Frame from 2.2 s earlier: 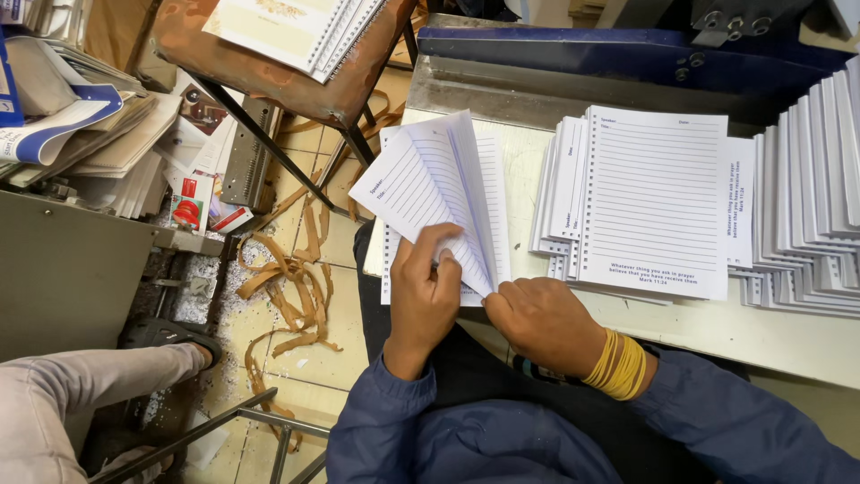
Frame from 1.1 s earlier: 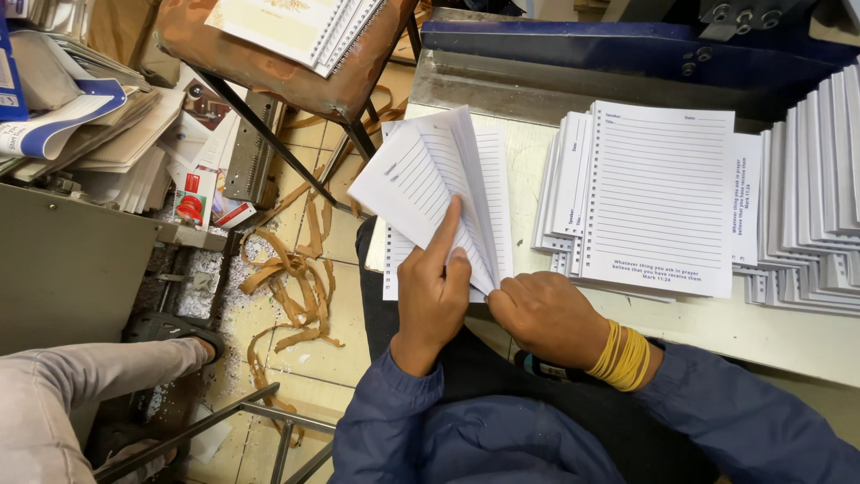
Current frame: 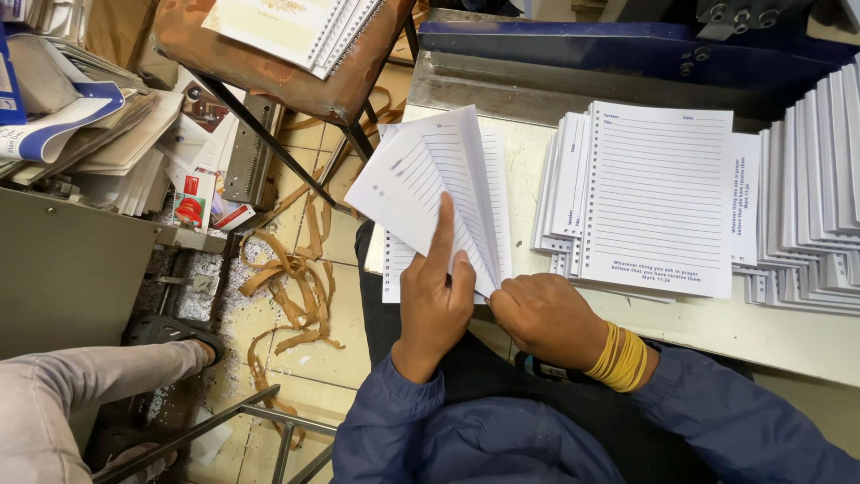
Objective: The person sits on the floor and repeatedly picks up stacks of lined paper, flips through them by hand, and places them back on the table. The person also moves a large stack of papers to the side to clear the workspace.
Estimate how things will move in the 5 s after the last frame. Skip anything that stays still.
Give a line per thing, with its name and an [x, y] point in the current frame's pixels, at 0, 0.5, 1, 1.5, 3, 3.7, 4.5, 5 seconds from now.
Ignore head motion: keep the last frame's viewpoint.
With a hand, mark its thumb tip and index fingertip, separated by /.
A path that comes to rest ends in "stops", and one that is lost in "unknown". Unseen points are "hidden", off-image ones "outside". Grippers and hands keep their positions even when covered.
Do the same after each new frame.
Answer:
left hand: [457, 263]/[446, 210] [501, 270]/[452, 211] [470, 258]/[416, 200] [501, 269]/[453, 215] [501, 266]/[452, 212] [507, 268]/[455, 214] [496, 264]/[450, 215] [507, 263]/[454, 210]

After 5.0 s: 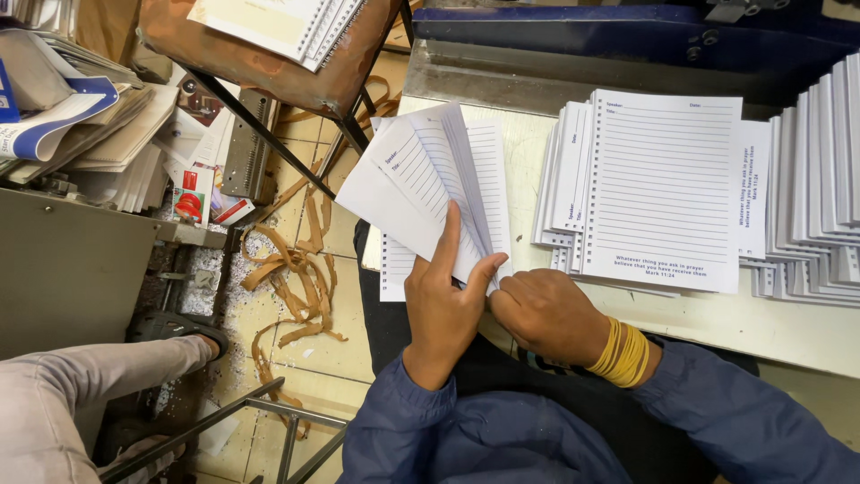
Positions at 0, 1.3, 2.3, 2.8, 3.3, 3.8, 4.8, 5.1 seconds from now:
left hand: [507, 264]/[452, 210] [501, 260]/[453, 212] [465, 260]/[443, 206] [496, 257]/[445, 210] [493, 255]/[443, 210] [492, 255]/[445, 211] [485, 253]/[443, 208] [469, 254]/[388, 210]
right hand: [493, 308]/[516, 318] [494, 309]/[516, 318] [494, 308]/[516, 319] [491, 308]/[517, 321] [492, 307]/[516, 322] [490, 307]/[518, 323] [489, 312]/[516, 322] [465, 273]/[471, 219]

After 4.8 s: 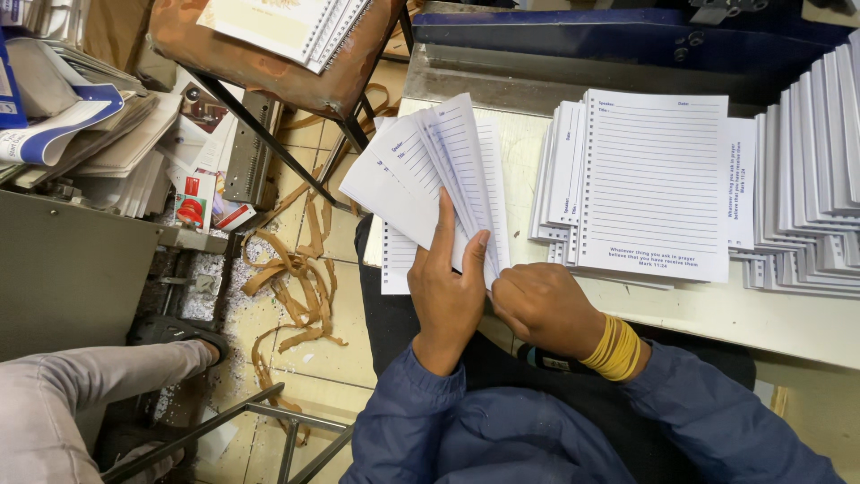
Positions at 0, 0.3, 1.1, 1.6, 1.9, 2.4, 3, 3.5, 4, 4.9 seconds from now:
bundle of lined punched sheets: [425, 176] [413, 181] [459, 217] [442, 208] [420, 197] [589, 152] [674, 157] [660, 168] stops
bundle of lined punched sheets: hidden [431, 165] [431, 165] [431, 165] [431, 165] [431, 165] [431, 165] [431, 165] [449, 198] [452, 183]
left hand: [482, 245]/[441, 203] [466, 247]/[388, 203] [386, 240]/[376, 181] [392, 260]/[385, 228] [393, 254]/[384, 215] [488, 200]/[492, 181] [593, 197]/[566, 214] [526, 194]/[531, 208] [447, 223]/[461, 230] [482, 238]/[457, 234]
right hand: [486, 304]/[513, 314] [462, 261]/[468, 211] [503, 225]/[491, 187] [511, 237]/[501, 203] [526, 243]/[517, 218] [677, 225]/[675, 196] [779, 177]/[819, 138] outside/[834, 224] [489, 283]/[523, 300] [493, 294]/[509, 305]

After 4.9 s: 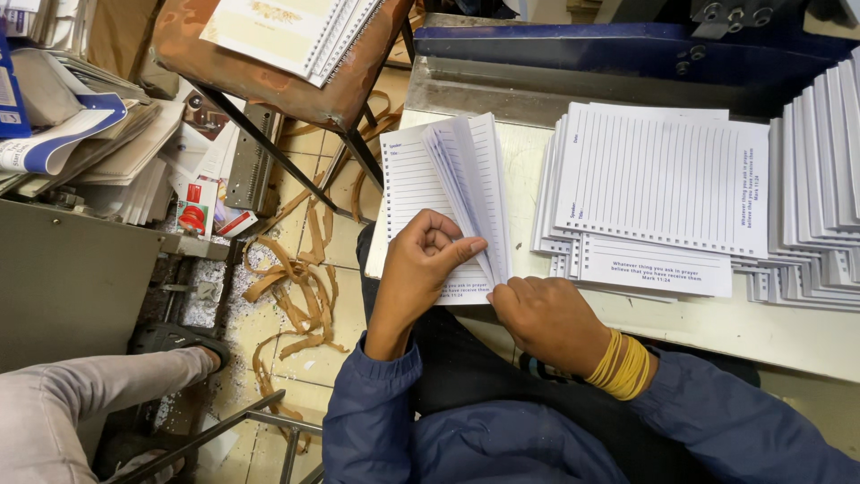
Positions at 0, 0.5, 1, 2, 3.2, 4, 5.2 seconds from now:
bundle of lined punched sheets: [457, 199] [449, 200] [430, 198] stops
left hand: [485, 251]/[460, 246] [483, 249]/[458, 247] [485, 251]/[467, 233] [490, 253]/[458, 242] [494, 254]/[459, 247] [486, 258]/[421, 197] [458, 267]/[433, 211]

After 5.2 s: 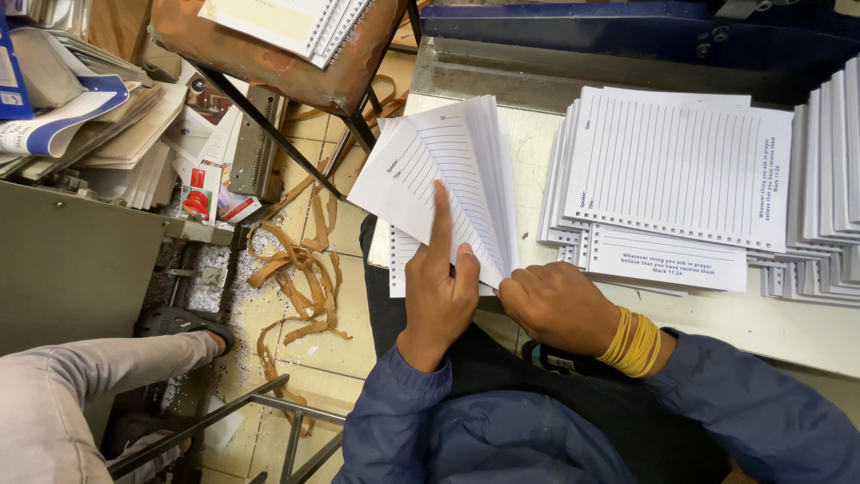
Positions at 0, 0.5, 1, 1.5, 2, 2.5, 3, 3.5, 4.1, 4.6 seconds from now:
left hand: [464, 255]/[439, 196] [504, 255]/[457, 201] [479, 250]/[428, 186] [505, 255]/[460, 208] [471, 257]/[444, 198] [509, 255]/[461, 206] [508, 253]/[458, 203] [493, 245]/[465, 198] [502, 252]/[460, 208] [474, 253]/[435, 203]

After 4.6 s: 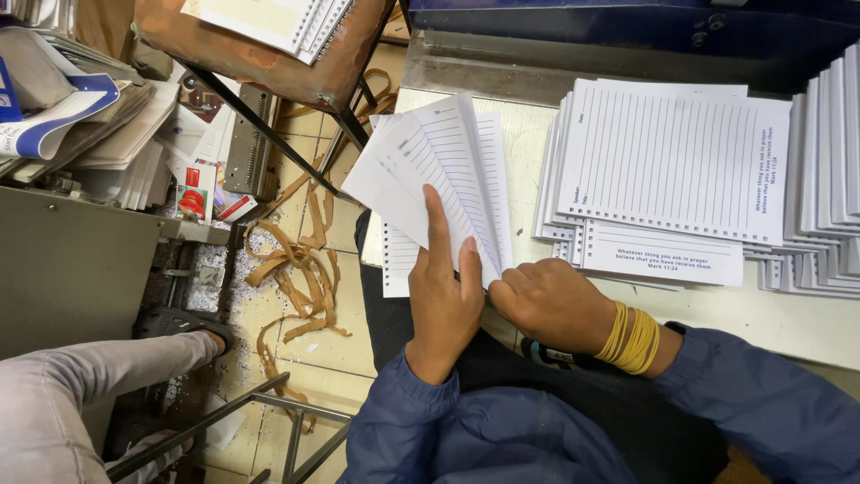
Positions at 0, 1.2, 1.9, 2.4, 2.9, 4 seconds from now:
bundle of lined punched sheets: [426, 176] [426, 175] [426, 176] [420, 176] [422, 177] [413, 200]
left hand: [467, 252]/[426, 202] [500, 250]/[452, 203] [470, 246]/[421, 189] [505, 254]/[449, 203] [501, 249]/[451, 201] [475, 255]/[386, 213]
right hand: [496, 301]/[521, 310] [494, 301]/[521, 309] [495, 301]/[520, 309] [494, 304]/[518, 309] [492, 302]/[518, 310] [504, 267]/[502, 224]

